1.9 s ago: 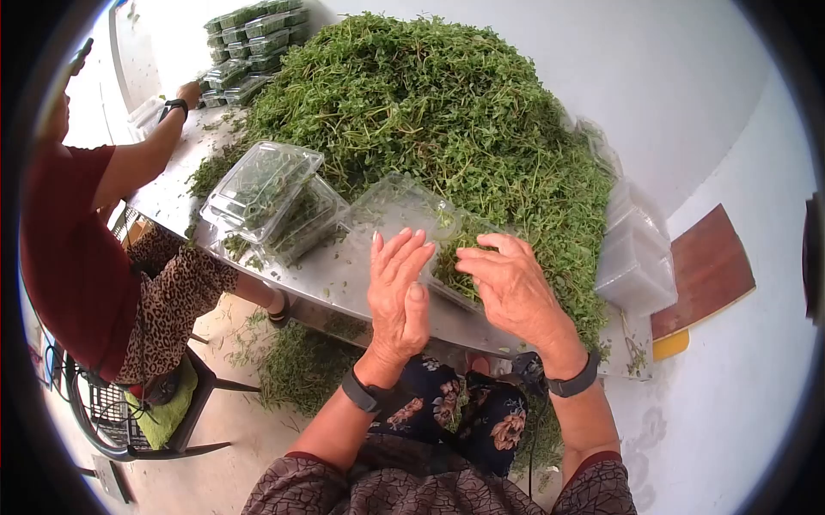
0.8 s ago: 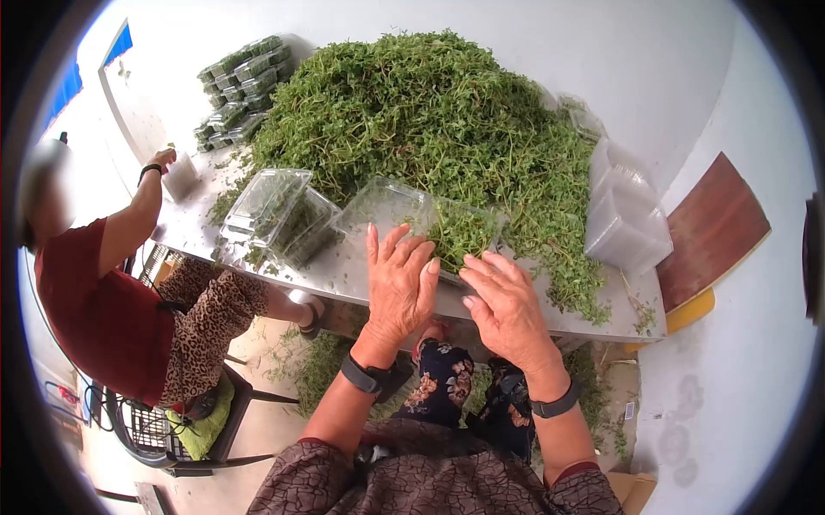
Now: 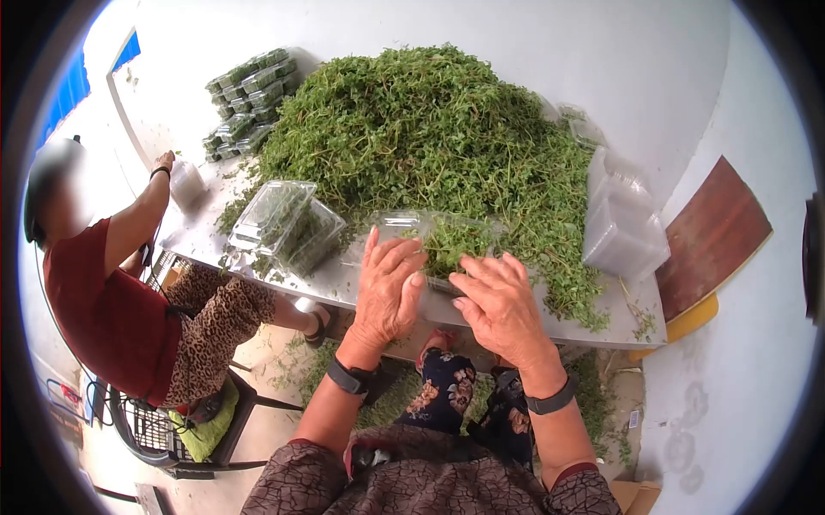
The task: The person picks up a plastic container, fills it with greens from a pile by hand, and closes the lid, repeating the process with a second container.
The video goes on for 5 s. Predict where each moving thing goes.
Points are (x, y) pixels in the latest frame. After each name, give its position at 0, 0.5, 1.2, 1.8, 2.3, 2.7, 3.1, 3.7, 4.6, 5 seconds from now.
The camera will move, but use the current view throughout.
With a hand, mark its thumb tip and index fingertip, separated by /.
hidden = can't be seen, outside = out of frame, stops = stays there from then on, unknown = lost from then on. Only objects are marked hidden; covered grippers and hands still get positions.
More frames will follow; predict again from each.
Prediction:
small green sprig: hidden hidden hidden hidden (391, 245) (425, 306) (437, 333) (456, 361) (395, 326) (419, 341)
left hand: (423, 273)/(423, 256) (424, 269)/(422, 248) (419, 253)/(426, 236) (411, 228)/(412, 224) (392, 248)/(400, 249) (420, 298)/(429, 295) (431, 337)/(439, 334) (445, 373)/(444, 378) (389, 344)/(395, 358) (416, 359)/(418, 365)
right hand: (461, 305)/(459, 277) (462, 299)/(466, 266) (462, 299)/(462, 275) (464, 302)/(461, 277) (479, 299)/(479, 273) (457, 332)/(459, 304) (457, 354)/(457, 339) (471, 376)/(469, 372) (449, 241)/(451, 233) (419, 369)/(408, 347)

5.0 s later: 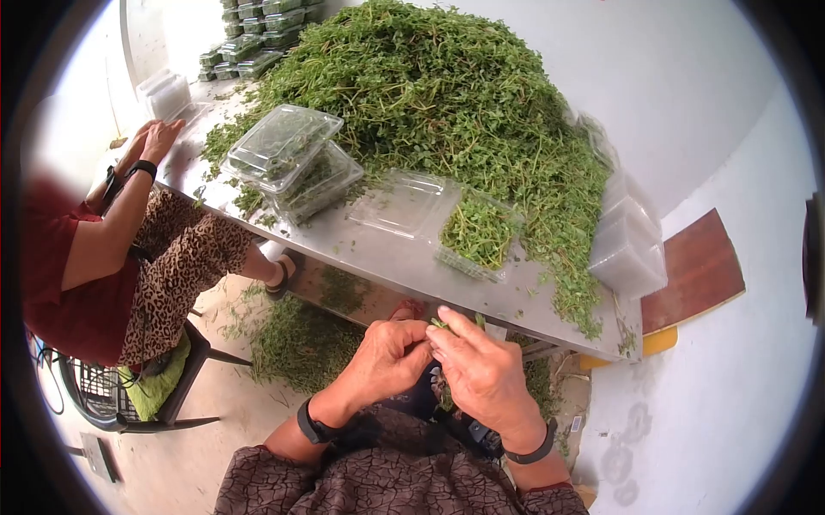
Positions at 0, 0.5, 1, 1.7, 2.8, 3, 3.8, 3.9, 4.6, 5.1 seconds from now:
small green sprig: (440, 324) (453, 369) hidden hidden hidden hidden hidden hidden hidden hidden
leafy green sprig: hidden hidden hidden hidden hidden hidden (536, 209) (515, 211) (476, 295) (492, 346)
left hand: (430, 343)/(428, 349) (446, 371)/(444, 371) (438, 287)/(449, 281) (419, 266)/(439, 244) (410, 231)/(413, 208) (412, 232)/(415, 213) (411, 233)/(414, 212) (427, 244)/(430, 217) (458, 295)/(478, 293) (484, 343)/(492, 342)
right hand: (440, 356)/(435, 332) (465, 379)/(460, 369) (534, 261)/(531, 239) (568, 264)/(567, 253) (563, 219)/(558, 217) (574, 213)/(570, 210) (555, 202)/(549, 196) (543, 216)/(535, 207) (468, 353)/(465, 329) (495, 365)/(506, 339)

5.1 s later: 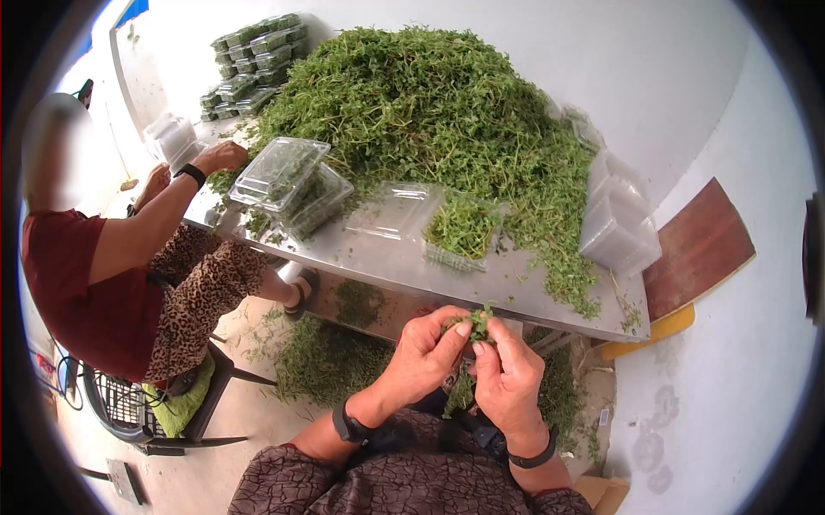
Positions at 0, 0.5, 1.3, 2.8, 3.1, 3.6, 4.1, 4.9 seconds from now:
leafy green sprig: (474, 326) (473, 344) (469, 213) hidden hidden hidden hidden hidden
left hand: (465, 322)/(476, 323) (469, 352)/(466, 339) (451, 218)/(453, 208) (400, 260)/(404, 225) (422, 261)/(427, 230) (446, 258)/(447, 236) (430, 245)/(430, 221) (341, 255)/(345, 228)
right hand: (481, 344)/(486, 318) (482, 363)/(479, 349) (526, 345)/(517, 343) (514, 239)/(509, 205) (469, 226)/(468, 202) (452, 233)/(457, 222) (457, 229)/(456, 204) (513, 250)/(521, 230)

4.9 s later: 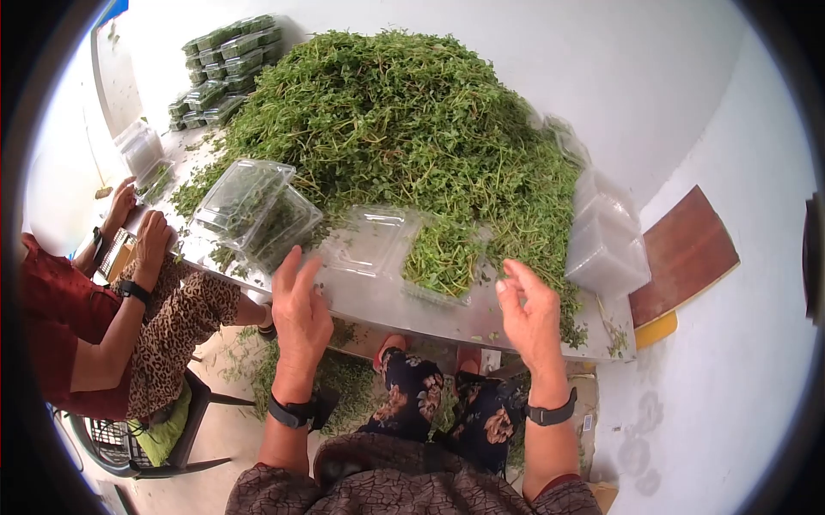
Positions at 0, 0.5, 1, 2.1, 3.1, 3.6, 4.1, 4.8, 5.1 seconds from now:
clear plastic clamshell container: (419, 251) (419, 251) (419, 266) (450, 252) (446, 283) (451, 303) (455, 304) (448, 313) (445, 315)
left hand: (312, 292)/(315, 263) (319, 278)/(327, 260) (317, 320)/(332, 310) (454, 278)/(432, 219) (414, 267)/(395, 243) (414, 300)/(407, 265) (412, 294)/(405, 263) (395, 292)/(395, 281) (395, 298)/(393, 282)
right hand: (498, 284)/(507, 261) (481, 313)/(488, 288) (482, 300)/(491, 271) (493, 299)/(490, 277) (499, 288)/(500, 279) (511, 299)/(510, 287) (510, 317)/(515, 304) (503, 326)/(512, 309) (503, 326)/(511, 311)

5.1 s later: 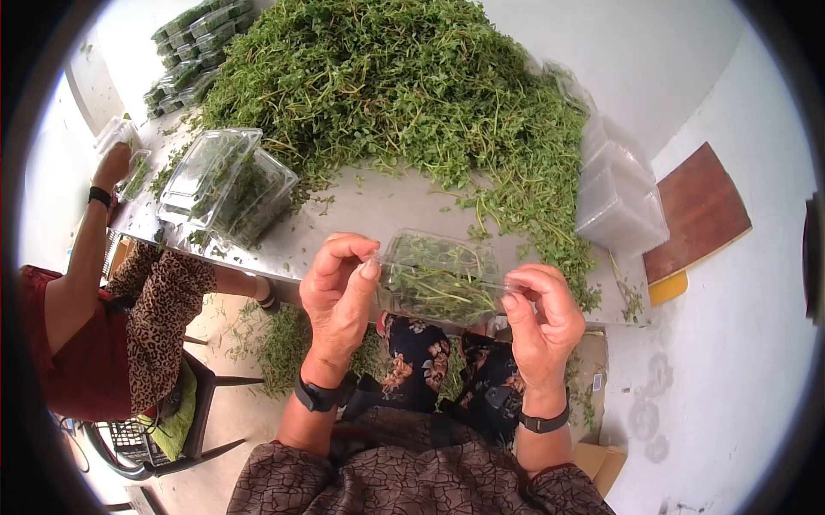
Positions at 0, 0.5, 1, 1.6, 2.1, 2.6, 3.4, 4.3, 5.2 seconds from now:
clear plastic clamshell container: (440, 278) (439, 280) (436, 281) (440, 282) (439, 280) (439, 280) (438, 281) (439, 278) (455, 289)
left hand: (376, 264)/(373, 246) (378, 268)/(374, 248) (379, 273)/(373, 259) (375, 276)/(377, 262) (369, 279)/(370, 263) (370, 278)/(370, 268) (366, 280)/(370, 272) (371, 270)/(372, 260) (394, 285)/(385, 249)
right hand: (505, 292)/(514, 275) (509, 293)/(515, 278) (512, 298)/(516, 282) (515, 298)/(519, 283) (515, 297)/(520, 289) (515, 296)/(519, 289) (518, 295)/(519, 291) (517, 286)/(518, 281) (529, 295)/(524, 293)

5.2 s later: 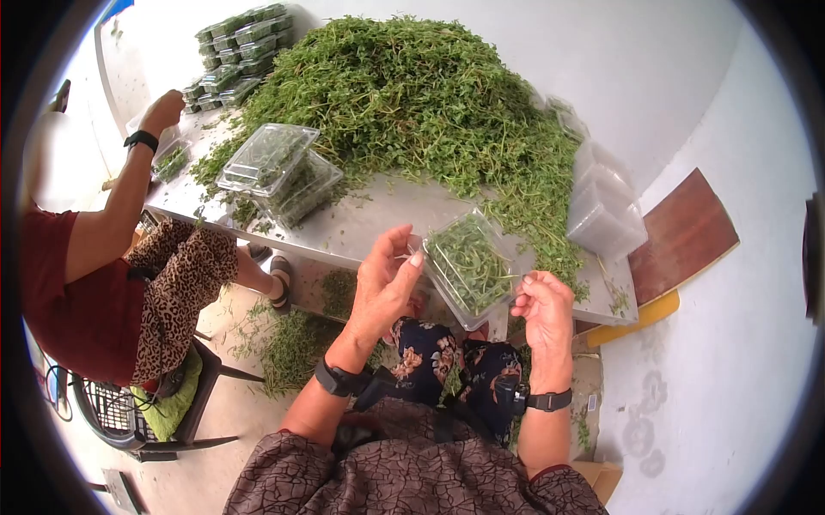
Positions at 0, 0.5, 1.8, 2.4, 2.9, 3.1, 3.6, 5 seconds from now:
clear plastic clamshell container: (468, 267) (465, 260) (418, 227) stops
left hand: (422, 255)/(413, 232) (428, 276)/(416, 251) (388, 236)/(381, 226) (378, 227)/(384, 230) (377, 227)/(382, 226) (377, 233)/(384, 241) (377, 234)/(381, 247) (381, 235)/(387, 232)
right hand: (527, 276)/(523, 276) (512, 293)/(511, 295) (534, 346)/(525, 354) (500, 407)/(501, 406) (511, 432)/(502, 427) (510, 429)/(500, 424) (518, 430)/(507, 425) (521, 396)/(507, 394)

